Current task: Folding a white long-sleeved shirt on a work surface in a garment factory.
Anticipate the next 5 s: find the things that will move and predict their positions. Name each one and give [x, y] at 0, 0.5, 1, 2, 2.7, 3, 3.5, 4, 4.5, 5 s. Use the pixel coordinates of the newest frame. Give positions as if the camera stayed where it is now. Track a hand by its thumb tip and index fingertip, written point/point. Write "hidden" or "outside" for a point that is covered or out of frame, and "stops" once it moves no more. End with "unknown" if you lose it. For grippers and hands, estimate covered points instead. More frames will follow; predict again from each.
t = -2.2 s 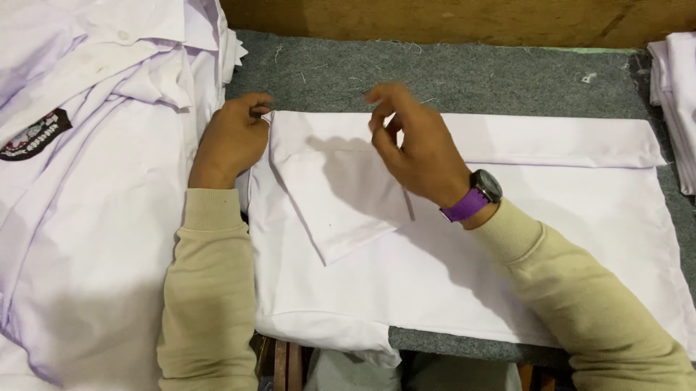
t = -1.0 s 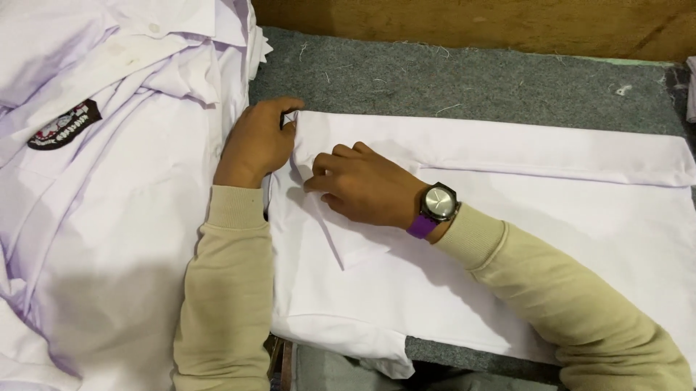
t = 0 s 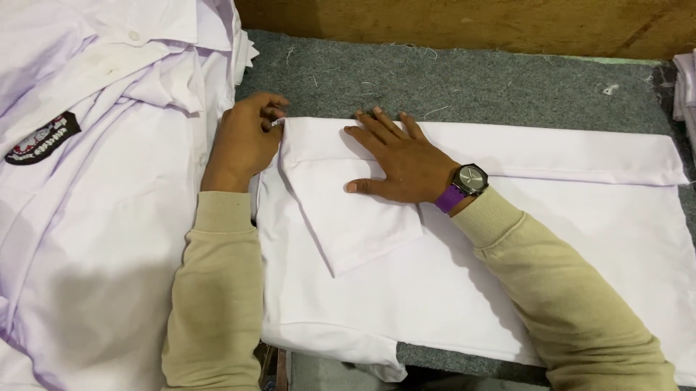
white shirt with black badge and red flag patch: [468, 241] [469, 241] [468, 241] [467, 240] [468, 239] [464, 243] [448, 239] [450, 236] [457, 241] [447, 235]
left hand: [279, 126]/[287, 107] [271, 114]/[285, 109] [283, 118]/[272, 101] [279, 112]/[265, 101] [294, 102]/[268, 91] [338, 163]/[336, 114] [368, 164]/[334, 124] [377, 208]/[339, 125] [415, 135]/[401, 98] [385, 129]/[353, 102]
right hand: [342, 189]/[348, 135] [345, 194]/[348, 137] [345, 196]/[347, 143] [346, 198]/[348, 144] [343, 193]/[347, 135] [346, 154]/[347, 114] [561, 143]/[592, 123] [612, 143]/[660, 131] [414, 126]/[422, 90] [596, 139]/[637, 121]

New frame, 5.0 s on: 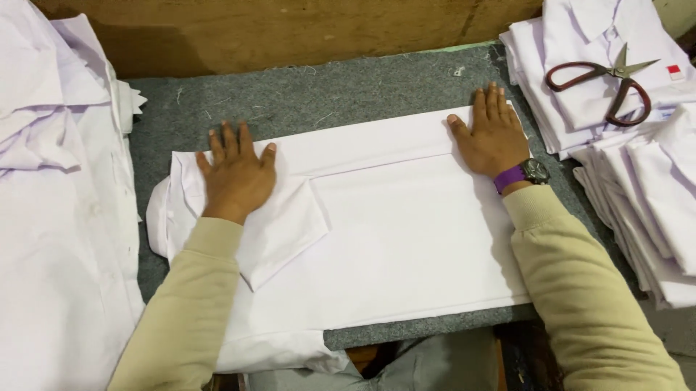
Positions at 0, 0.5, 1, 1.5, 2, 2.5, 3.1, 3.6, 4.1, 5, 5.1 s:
left hand: [272, 144]/[242, 127] [248, 137]/[225, 108] [261, 217]/[253, 169] [262, 259]/[254, 162] [231, 201]/[252, 191] [221, 267]/[242, 246] [223, 258]/[232, 250] [221, 252]/[221, 251] [221, 233]/[221, 240] [223, 240]/[233, 210] [236, 238]/[241, 206]
right hand: [448, 114]/[479, 94] [452, 115]/[485, 94] [272, 194]/[272, 191] [309, 330]/[291, 288] [325, 218]/[299, 220] [322, 217]/[309, 213] [321, 224]/[305, 215] [308, 202]/[309, 203] [307, 191]/[313, 196] [303, 191]/[309, 190] [278, 206]/[286, 203]

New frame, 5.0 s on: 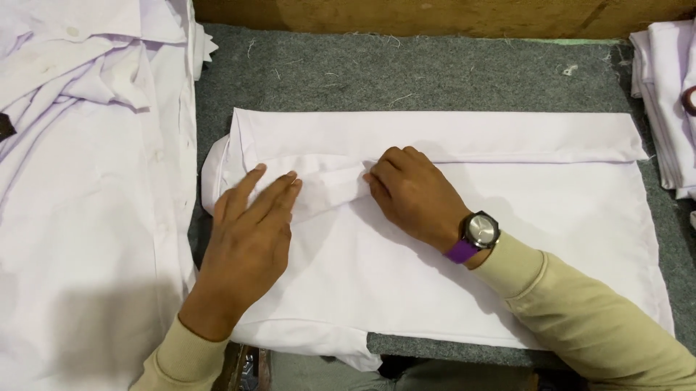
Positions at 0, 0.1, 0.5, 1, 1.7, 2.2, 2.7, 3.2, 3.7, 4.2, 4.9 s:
white shirt with black badge and red flag patch: [432, 226] [433, 225] [433, 224] [433, 225] [436, 224] [431, 225] [429, 225] [428, 228] [415, 219] [422, 217] [437, 231]
left hand: [283, 215]/[298, 185] [296, 215]/[307, 182] [309, 221]/[295, 174] [291, 212]/[286, 176] [290, 220]/[286, 177] [286, 225]/[287, 180] [290, 222]/[284, 179] [342, 133]/[329, 92] [355, 121]/[308, 94] [298, 97]/[264, 89] [320, 112]/[293, 79]
right hand: [373, 177]/[378, 178] [348, 190]/[356, 188] [336, 224]/[334, 188] [342, 235]/[345, 191] [324, 206]/[325, 204] [267, 223]/[272, 168] [313, 202]/[328, 154] [399, 109]/[409, 79] [551, 116]/[588, 100] [580, 118]/[625, 99] outside

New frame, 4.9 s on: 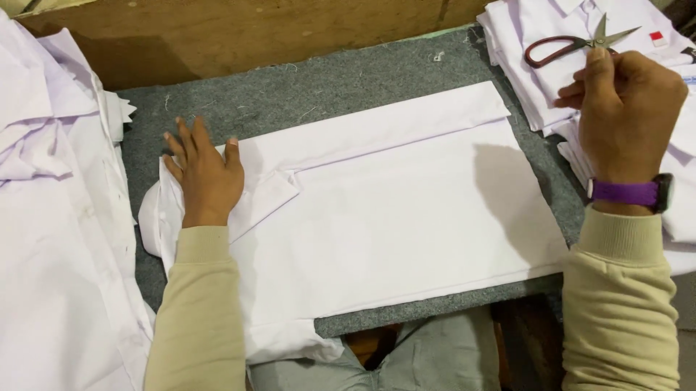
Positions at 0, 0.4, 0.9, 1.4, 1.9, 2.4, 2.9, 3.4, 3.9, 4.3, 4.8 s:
white shirt with black badge and red flag patch: [350, 212] [350, 212] [350, 212] [344, 220] [342, 199] [343, 184] [341, 183] [340, 183] [339, 183] [334, 185] [331, 190]
left hand: [228, 141]/[199, 119] [250, 171]/[229, 127] [191, 380]/[192, 379] [188, 377]/outside [157, 248]/[176, 228] [192, 221]/[188, 189] [186, 218]/[159, 179] [195, 223]/[183, 178] [204, 218]/[195, 189] [258, 238]/[252, 203] [283, 215]/[255, 175]
right hand: [593, 47]/[574, 84] [508, 179]/[500, 167] [571, 292]/[545, 265] [568, 258]/[561, 248] [544, 177]/[539, 167] [527, 156]/[523, 147] [513, 153]/[515, 142] [510, 155]/[512, 145] [513, 154]/[516, 144] [450, 163]/[455, 139] [346, 208]/[364, 169]

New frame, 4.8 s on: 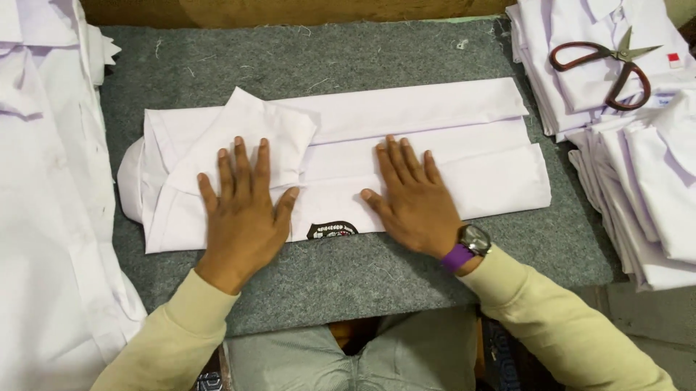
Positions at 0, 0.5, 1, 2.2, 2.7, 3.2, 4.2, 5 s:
left hand: [292, 190]/[263, 144] [255, 201]/[219, 153] [245, 205]/[219, 161] [285, 166]/[253, 128] [279, 161]/[241, 116] [240, 149]/[226, 115] [290, 186]/[258, 139] [234, 123]/[214, 101]
right hand: [360, 190]/[379, 150] [492, 168]/[495, 157] [523, 149]/[534, 155] [400, 167]/[415, 123] [477, 160]/[497, 123] [529, 157]/[516, 124] [482, 169]/[505, 130] [311, 125]/[313, 99]

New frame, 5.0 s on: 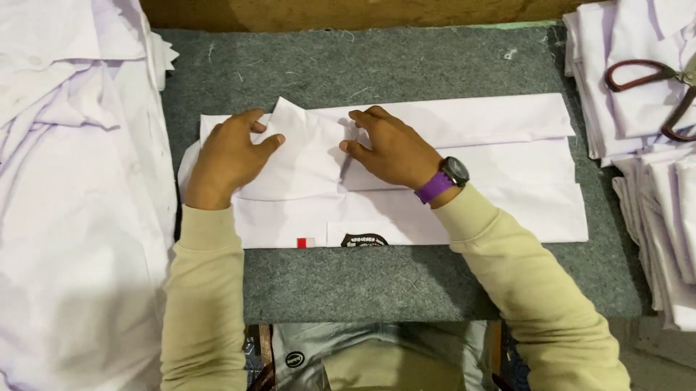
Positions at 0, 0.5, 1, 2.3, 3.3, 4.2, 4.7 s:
left hand: [278, 139]/[260, 115] [269, 135]/[265, 111] [262, 138]/[266, 108] [241, 147]/[227, 106] [286, 165]/[272, 126] [307, 177]/[283, 138] [280, 152]/[238, 126]
right hand: [349, 145]/[352, 117] [333, 146]/[336, 125] [330, 166]/[352, 106] [303, 213]/[303, 198] [290, 253]/[280, 201] [408, 153]/[422, 120] [502, 131]/[535, 102]

